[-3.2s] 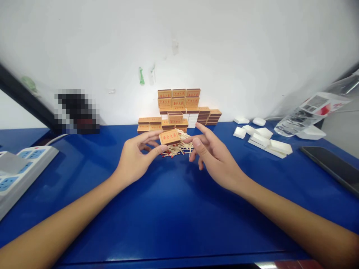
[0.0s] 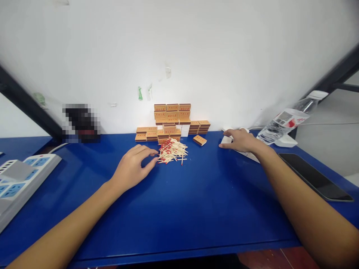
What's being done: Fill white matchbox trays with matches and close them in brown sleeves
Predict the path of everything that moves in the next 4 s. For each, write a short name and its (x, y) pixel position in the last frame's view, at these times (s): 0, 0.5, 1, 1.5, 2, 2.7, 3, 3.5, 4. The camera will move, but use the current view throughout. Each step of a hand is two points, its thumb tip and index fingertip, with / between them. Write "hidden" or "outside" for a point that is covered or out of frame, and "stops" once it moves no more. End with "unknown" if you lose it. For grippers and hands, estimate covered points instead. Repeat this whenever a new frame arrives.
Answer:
white matchbox tray: (227, 140) (185, 173) (175, 177) (172, 175) (171, 174) (170, 173) (171, 174) stops
bunch of red-tipped matches: hidden hidden hidden (172, 144) (174, 143) (171, 172) (171, 174) stops
left hand: (157, 158)/(159, 155) (174, 184)/(172, 165) (175, 187)/(173, 175) (171, 182)/(170, 173) (170, 180)/(168, 173) (170, 179)/(166, 170) (170, 181)/(167, 172) (172, 181)/(169, 173) (171, 181)/(168, 176)
right hand: (219, 144)/(222, 137) (176, 173)/(183, 163) (185, 147)/(183, 145) (174, 147)/(178, 147) (177, 146)/(180, 146) (172, 174)/(172, 173) (181, 171)/(181, 171) (176, 173)/(178, 176) (172, 179)/(172, 182)

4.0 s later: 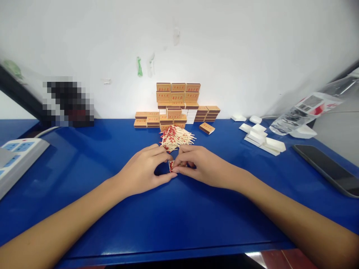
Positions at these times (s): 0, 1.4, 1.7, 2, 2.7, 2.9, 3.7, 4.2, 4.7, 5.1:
bunch of red-tipped matches: (175, 165) (179, 171) (179, 172) (179, 170) (175, 163) hidden hidden hidden hidden hidden
bunch of red-tipped matches: hidden (176, 132) (174, 132) (175, 133) (179, 140) (174, 158) (175, 162) stops
left hand: (175, 172)/(171, 166) (178, 179)/(176, 168) (177, 180)/(175, 168) (177, 179)/(175, 168) (173, 169)/(169, 161) stops
right hand: (176, 169)/(176, 173) (179, 134)/(179, 131) (177, 133)/(179, 134) (178, 135)/(180, 134) (185, 143)/(187, 142) (180, 158)/(183, 157) (182, 162)/(181, 164) (188, 159)/(182, 159) (187, 160)/(188, 163) (184, 160)/(180, 163)

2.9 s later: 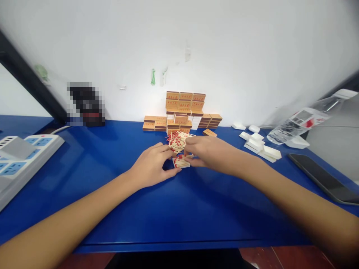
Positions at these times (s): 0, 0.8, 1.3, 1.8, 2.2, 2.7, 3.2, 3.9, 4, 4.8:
white matchbox tray: (181, 162) (182, 163) (182, 164) (182, 163) (183, 164) (184, 165) (185, 165) (185, 169) stops
red-tipped match: hidden hidden hidden hidden (183, 155) (183, 157) (188, 154) (189, 156) (188, 159) (184, 168)
left hand: (179, 169)/(175, 162) (181, 170)/(178, 161) (180, 169)/(180, 160) (181, 170)/(178, 161) (182, 170)/(180, 162) (183, 172)/(181, 164) (184, 167)/(181, 164) (180, 164)/(180, 165) stops
right hand: (186, 159)/(189, 159) (189, 162)/(187, 165) (194, 161)/(188, 160) (193, 161)/(193, 164) (190, 161)/(187, 163) (188, 156)/(180, 156) (189, 155)/(189, 160) (197, 159)/(199, 163) (197, 161)/(199, 164) (190, 169)/(188, 172)

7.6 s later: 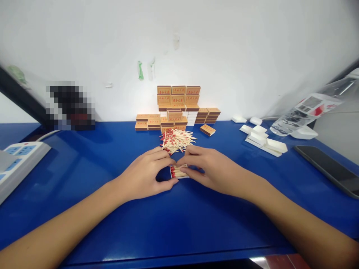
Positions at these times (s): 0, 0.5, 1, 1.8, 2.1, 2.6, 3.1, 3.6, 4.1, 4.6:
few red-tipped matches: hidden (189, 152) (189, 152) (189, 154) (188, 155) (191, 154) (190, 155) (191, 156) (180, 166) (180, 168)
right hand: (183, 172)/(178, 174) (190, 149)/(194, 150) (195, 141)/(187, 140) (194, 148)/(190, 151) (193, 151)/(191, 153) (198, 153)/(200, 157) (193, 154)/(196, 157) (194, 154)/(198, 157) (182, 169)/(185, 168) (189, 167)/(193, 171)

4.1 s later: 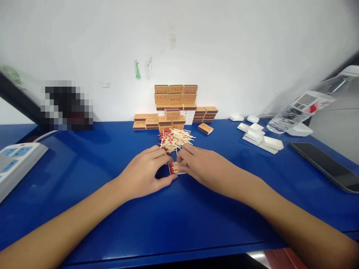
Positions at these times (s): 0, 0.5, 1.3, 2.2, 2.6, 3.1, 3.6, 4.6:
red-tipped match: hidden (176, 152) (176, 151) (176, 163) hidden hidden hidden hidden
few red-tipped matches: hidden hidden hidden hidden hidden (177, 145) (176, 145) (176, 164)
right hand: (180, 168)/(183, 167) (187, 166)/(192, 169) (175, 151)/(181, 154) (185, 165)/(188, 169) (181, 164)/(181, 167) (181, 148)/(180, 145) (184, 149)/(185, 150) (184, 168)/(186, 172)

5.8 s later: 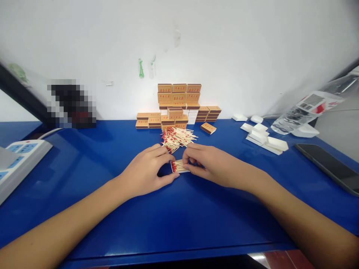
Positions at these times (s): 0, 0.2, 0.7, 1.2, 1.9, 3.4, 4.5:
right hand: (186, 167)/(189, 169) (187, 169)/(188, 173) (187, 172)/(181, 176) (184, 165)/(184, 166) (183, 164)/(187, 167) (188, 165)/(182, 167) (191, 165)/(188, 169)

